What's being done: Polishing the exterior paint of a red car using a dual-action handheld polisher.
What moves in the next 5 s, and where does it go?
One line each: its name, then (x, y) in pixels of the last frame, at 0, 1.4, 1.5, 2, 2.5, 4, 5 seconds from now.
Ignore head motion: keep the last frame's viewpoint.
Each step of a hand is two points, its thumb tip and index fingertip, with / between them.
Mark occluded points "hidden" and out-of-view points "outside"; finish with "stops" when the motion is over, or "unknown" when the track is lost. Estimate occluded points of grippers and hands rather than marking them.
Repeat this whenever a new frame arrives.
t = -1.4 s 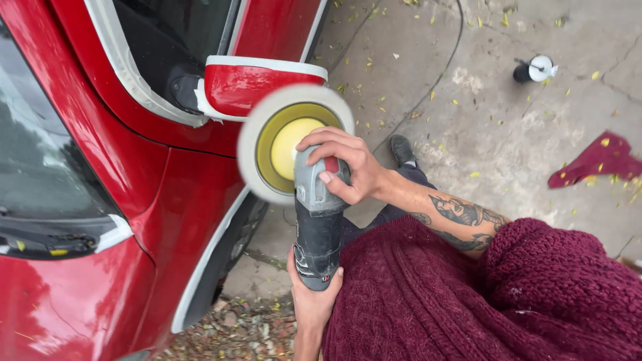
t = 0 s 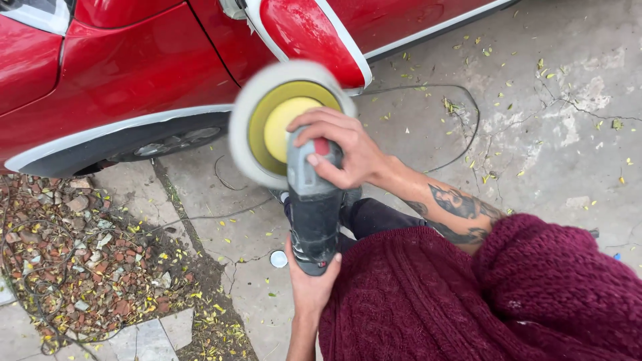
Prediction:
gray and black handheld polisher with yellow pad: (309, 168) (327, 169) (343, 179) (364, 179) (354, 173) (406, 153) (414, 147)
left hand: (338, 256)/(291, 232) (323, 269)/(272, 231) (338, 272)/(291, 234) (367, 260)/(319, 230) (354, 247)/(310, 230) (436, 213)/(393, 219) (450, 197)/(407, 207)
right hand: (317, 156)/(307, 140) (346, 153)/(342, 133) (362, 163)/(358, 147) (388, 164)/(386, 150) (370, 153)/(369, 141) (421, 135)/(419, 128) (424, 125)/(420, 116)

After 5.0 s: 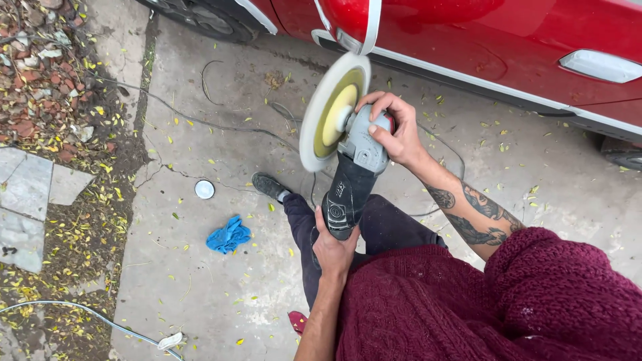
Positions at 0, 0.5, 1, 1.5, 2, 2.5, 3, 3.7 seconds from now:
gray and black handheld polisher with yellow pad: (352, 150) (332, 157) (359, 164) (331, 152) (326, 152) (327, 151) (330, 145) (314, 173)
left hand: (357, 223)/(313, 204) (361, 240)/(326, 206) (372, 250)/(344, 208) (365, 238)/(326, 206) (355, 235)/(312, 204) (338, 240)/(286, 214) (323, 235)/(276, 212) (344, 259)/(309, 227)
right hand: (368, 128)/(371, 117) (304, 144)/(308, 136) (336, 142)/(343, 135) (303, 137)/(307, 130) (313, 130)/(313, 124) (342, 128)/(338, 120) (363, 127)/(346, 115) (287, 140)/(288, 132)

